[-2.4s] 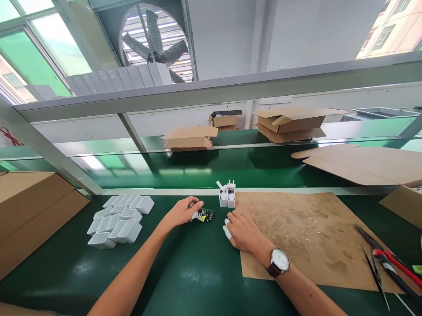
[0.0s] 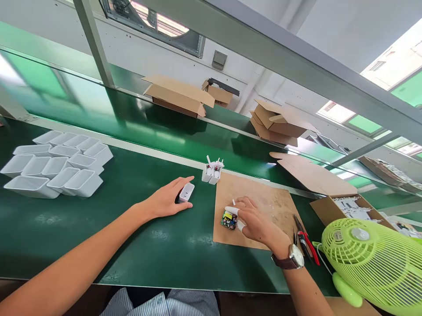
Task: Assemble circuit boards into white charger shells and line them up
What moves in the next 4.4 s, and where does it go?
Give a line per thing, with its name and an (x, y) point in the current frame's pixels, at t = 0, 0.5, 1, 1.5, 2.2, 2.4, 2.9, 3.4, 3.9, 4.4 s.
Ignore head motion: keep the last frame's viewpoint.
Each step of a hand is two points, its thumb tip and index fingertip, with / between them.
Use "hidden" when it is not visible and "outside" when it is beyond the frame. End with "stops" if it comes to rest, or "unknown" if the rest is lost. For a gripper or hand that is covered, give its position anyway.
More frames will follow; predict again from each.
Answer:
circuit board with white plug cap: (229, 219) (209, 209) (200, 202) (204, 194) (199, 197) (199, 197) (199, 196) (200, 197) (197, 195) (196, 191)
white charger shell: (187, 192) (186, 194) (185, 195) (187, 191) (190, 195) (189, 195) (189, 195) (193, 197) (198, 198) (195, 196)
left hand: (190, 202)/(194, 178) (190, 206)/(193, 178) (186, 210)/(190, 176) (186, 200)/(191, 175) (188, 198)/(197, 181) (189, 199)/(197, 182) (191, 201)/(197, 183) (194, 204)/(200, 182) (193, 205)/(199, 180) (191, 193)/(190, 171)
right hand: (243, 221)/(224, 212) (213, 218)/(209, 199) (207, 207)/(200, 192) (210, 202)/(212, 187) (207, 205)/(207, 188) (208, 205)/(208, 187) (208, 205)/(208, 188) (209, 205)/(209, 188) (215, 202)/(210, 190) (199, 206)/(193, 196)

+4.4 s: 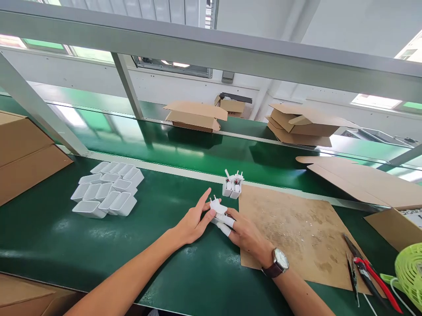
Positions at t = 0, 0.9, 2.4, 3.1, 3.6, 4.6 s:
circuit board with white plug cap: (218, 207) (217, 209) (225, 203) (223, 206) (204, 185) (220, 181)
white charger shell: (217, 214) (216, 215) (220, 216) (220, 217) (204, 192) (218, 187)
left hand: (213, 210)/(210, 188) (213, 210)/(218, 199) (220, 226)/(215, 193) (224, 228)/(220, 200) (206, 196)/(196, 180) (205, 201)/(204, 182)
right hand: (223, 224)/(215, 214) (226, 221)/(220, 209) (227, 217)/(222, 207) (227, 213)/(220, 211) (244, 209)/(236, 203) (237, 212)/(233, 209)

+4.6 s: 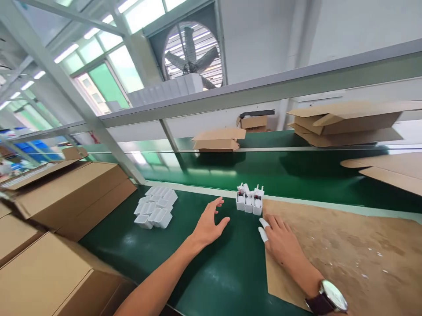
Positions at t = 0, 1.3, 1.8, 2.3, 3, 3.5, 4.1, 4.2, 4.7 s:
white charger shell: hidden hidden hidden hidden (163, 221) (231, 227) (239, 230) (240, 230) (244, 238)
left hand: (225, 216)/(221, 198) (162, 184)/(157, 184) (168, 190)/(163, 190) (167, 193)/(163, 193) (167, 223)/(156, 223) (226, 230)/(221, 231) (229, 238)/(243, 211) (234, 242)/(245, 217) (245, 256)/(241, 229)

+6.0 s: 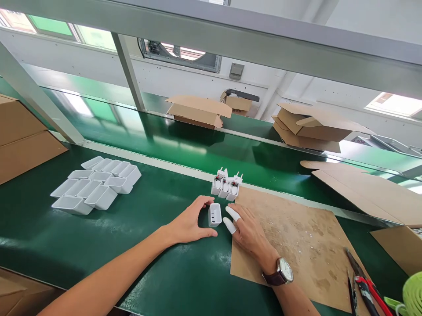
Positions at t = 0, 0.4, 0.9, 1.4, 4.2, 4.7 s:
white charger shell: (215, 214) (209, 204) (208, 204) (208, 203) stops
left hand: (215, 231)/(214, 202) (210, 213)/(209, 192) (207, 216)/(209, 189) (208, 217)/(210, 191) (202, 206)/(206, 200) (205, 208)/(205, 204)
right hand: (229, 218)/(224, 206) (225, 218)/(222, 214) (225, 218)/(221, 213) (222, 220)/(222, 216) (215, 223)/(210, 214) (223, 227)/(215, 218)

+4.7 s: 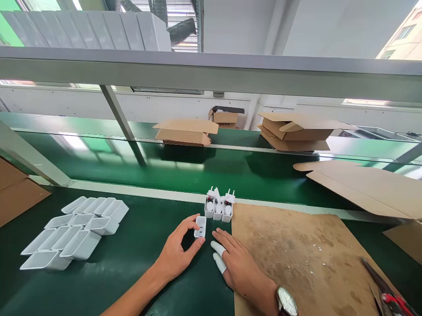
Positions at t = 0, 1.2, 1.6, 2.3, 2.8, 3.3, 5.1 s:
white charger shell: (200, 227) (199, 238) (199, 232) (199, 237) (198, 233) (198, 229) (210, 270)
left hand: (198, 237)/(197, 232) (207, 247)/(201, 227) (202, 240)/(200, 222) (202, 248)/(204, 225) (202, 245)/(198, 213) (197, 240)/(196, 212) (182, 277)/(166, 264)
right hand: (222, 256)/(211, 246) (223, 261)/(212, 253) (220, 254)/(208, 242) (220, 252)/(211, 246) (221, 253)/(211, 248) (219, 252)/(210, 246) (214, 253)/(213, 245)

